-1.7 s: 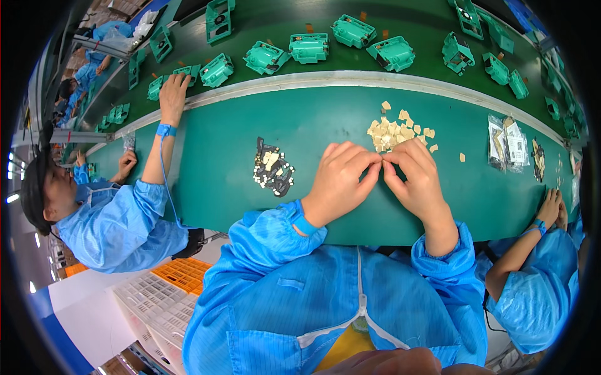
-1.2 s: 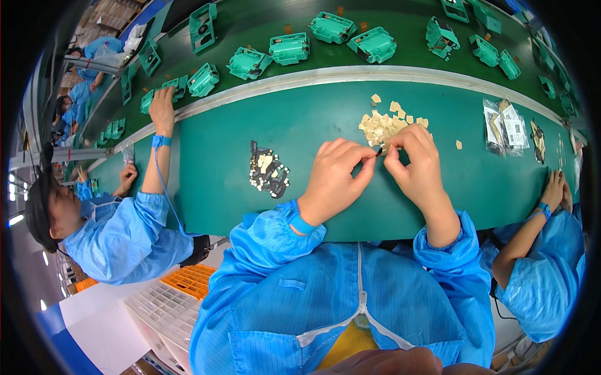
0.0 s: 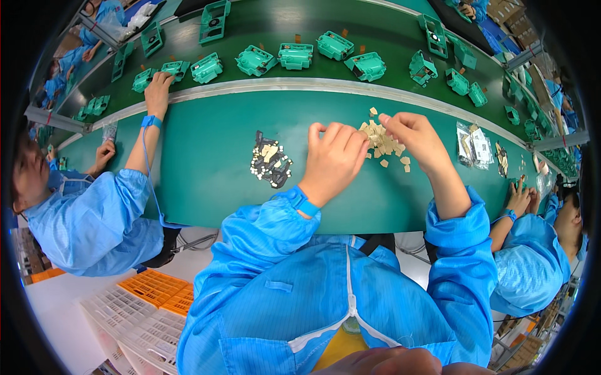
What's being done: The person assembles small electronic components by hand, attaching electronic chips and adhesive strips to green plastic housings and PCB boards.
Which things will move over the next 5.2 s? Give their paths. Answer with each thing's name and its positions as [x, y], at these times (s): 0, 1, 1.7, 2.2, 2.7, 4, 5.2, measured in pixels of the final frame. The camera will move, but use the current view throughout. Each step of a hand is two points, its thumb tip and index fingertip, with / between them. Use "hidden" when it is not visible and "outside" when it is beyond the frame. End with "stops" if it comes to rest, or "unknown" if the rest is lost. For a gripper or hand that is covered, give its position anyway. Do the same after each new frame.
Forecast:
green plastic housing: [423, 68] [417, 70] [369, 189] [374, 199] stops
black flexible circuit strip: hidden hidden [372, 120] [393, 200] [397, 206] [393, 207] [392, 204]
left hand: [363, 144]/[362, 139] [380, 152]/[379, 147] [356, 128]/[352, 113] [372, 220]/[384, 184] [373, 217]/[385, 186] stops
right hand: [381, 118]/[386, 132] [420, 54]/[439, 30] [387, 163]/[385, 122] [394, 202]/[395, 201] [391, 210]/[401, 208] [385, 212]/[396, 210] [387, 208]/[395, 209]

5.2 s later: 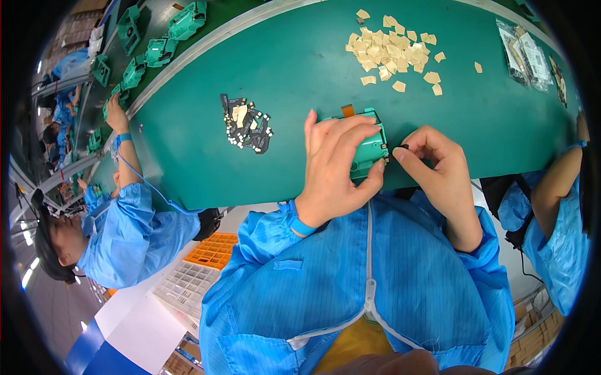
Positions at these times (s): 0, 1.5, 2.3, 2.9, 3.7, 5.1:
green plastic housing: [370, 143] [362, 158] [359, 155] [358, 157] [368, 156] [205, 11]
black flexible circuit strip: [402, 148] [372, 177] [366, 176] [365, 178] [390, 162] hidden
left hand: [375, 164]/[376, 128] [356, 187]/[348, 153] [353, 185]/[341, 156] [354, 186]/[337, 157] [381, 190]/[364, 138] [267, 128]/[235, 113]
right hand: [396, 155]/[408, 155] [376, 181]/[383, 180] [374, 179]/[383, 180] [374, 182]/[384, 181] [396, 143]/[394, 126] [259, 89]/[260, 78]

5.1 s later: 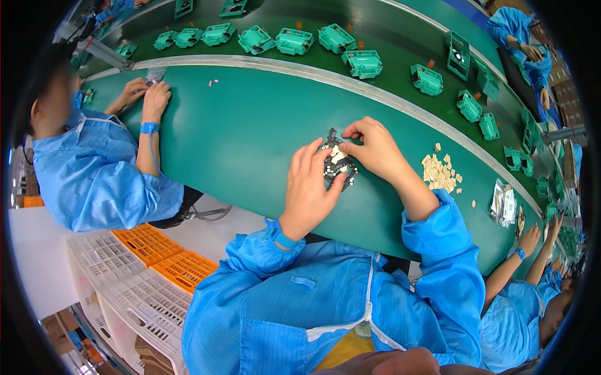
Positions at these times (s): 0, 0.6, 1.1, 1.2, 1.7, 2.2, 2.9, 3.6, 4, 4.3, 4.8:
black flexible circuit strip: hidden [355, 147] [432, 183] [443, 182] [445, 180] [447, 184] [450, 190] [458, 179] [456, 185] [454, 190] [454, 191]
left hand: [339, 175]/[327, 149] [341, 174]/[332, 154] [432, 173]/[432, 169] [445, 175]/[444, 169] [444, 176]/[443, 169] [445, 184]/[447, 180] [444, 188]/[445, 187] [438, 184]/[437, 184] [453, 190]/[457, 180] [449, 192]/[451, 186] [450, 192]/[450, 189]
right hand: [345, 143]/[349, 135] [363, 150]/[363, 146] [434, 191]/[436, 186] [441, 194]/[443, 186] [446, 188]/[445, 184] [446, 189]/[448, 185] [450, 193]/[451, 193] [462, 186]/[459, 181] [453, 191]/[453, 182] [453, 192]/[456, 184] [454, 194]/[458, 191]

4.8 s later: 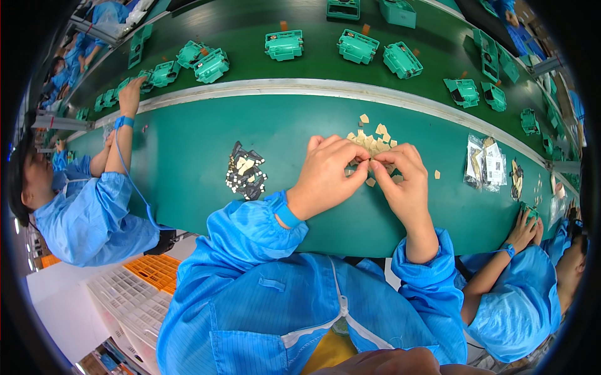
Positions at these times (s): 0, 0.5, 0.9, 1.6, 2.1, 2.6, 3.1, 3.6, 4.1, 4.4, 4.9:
black flexible circuit strip: [371, 161] [377, 165] [381, 168] [390, 165] [408, 157] [394, 157] [398, 162] [406, 159] [404, 158] [412, 160] [412, 163]
left hand: [364, 165]/[362, 161] [368, 168]/[370, 165] [373, 168]/[374, 165] [379, 168]/[381, 165] [381, 163]/[382, 158] [383, 159]/[384, 153] [387, 159]/[388, 154] [393, 162]/[396, 158] [392, 160]/[397, 157] [394, 169]/[404, 164] [396, 173]/[408, 168]
right hand: [374, 165]/[378, 160] [379, 167]/[382, 165] [384, 167]/[387, 165] [399, 165]/[401, 163] [412, 159]/[412, 159] [395, 162]/[398, 161] [403, 161]/[406, 160] [413, 160]/[406, 161] [416, 156]/[408, 160] [419, 154]/[410, 162] [412, 162]/[409, 168]

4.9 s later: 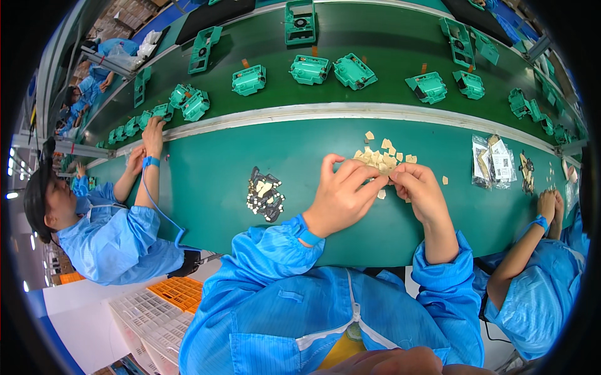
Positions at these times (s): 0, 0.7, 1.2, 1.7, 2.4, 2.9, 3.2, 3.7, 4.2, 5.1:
green plastic housing: [518, 103] [518, 103] [518, 103] [518, 103] [518, 103] [518, 103] [518, 103] [518, 103] [507, 99] [402, 224]
black flexible circuit strip: [390, 174] [409, 150] [461, 126] [444, 146] [434, 156] [424, 163] [425, 165] [437, 163] hidden hidden
left hand: [373, 187]/[383, 181] [382, 182]/[387, 166] [400, 220]/[407, 208] [379, 152]/[369, 127] [378, 146]/[374, 126] [378, 156]/[371, 137] [383, 159]/[375, 139] [377, 159]/[369, 139] [376, 157]/[369, 138] [390, 157]/[382, 138]
right hand: [391, 174]/[389, 181] [412, 156]/[415, 159] [444, 138]/[457, 132] [421, 165]/[443, 150] [419, 177]/[433, 163] [414, 183]/[427, 170] [417, 184]/[427, 172] [441, 182]/[447, 170] [505, 98]/[529, 108] [413, 227]/[399, 189]

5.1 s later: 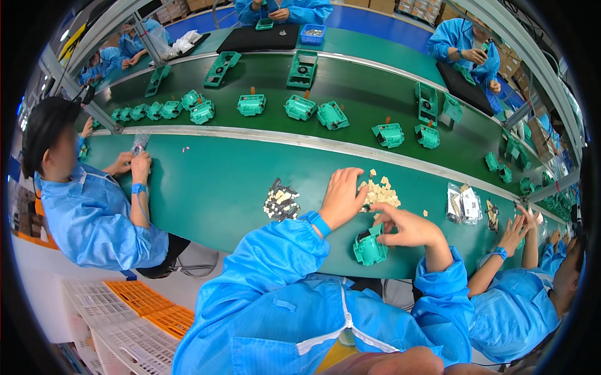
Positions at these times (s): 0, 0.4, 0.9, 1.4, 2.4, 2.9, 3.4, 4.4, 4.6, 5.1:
green plastic housing: [370, 247] [371, 237] [371, 237] [371, 237] [370, 240] [352, 245] [360, 249] stops
black flexible circuit strip: hidden [424, 200] [414, 212] [414, 211] [413, 212] [414, 220] [386, 257] stops
left hand: [365, 188]/[360, 172] [365, 189]/[361, 173] [367, 189]/[362, 174] [370, 189]/[365, 174] [372, 259]/[389, 224] [362, 262]/[364, 229] [367, 265]/[373, 236] [364, 261]/[371, 236] stops
right hand: [380, 246]/[370, 214] [415, 218]/[421, 204] [406, 226]/[413, 216] [405, 226]/[413, 216] [405, 229]/[413, 217] [410, 228]/[414, 223] [384, 257]/[392, 259] [378, 259]/[387, 257] stops

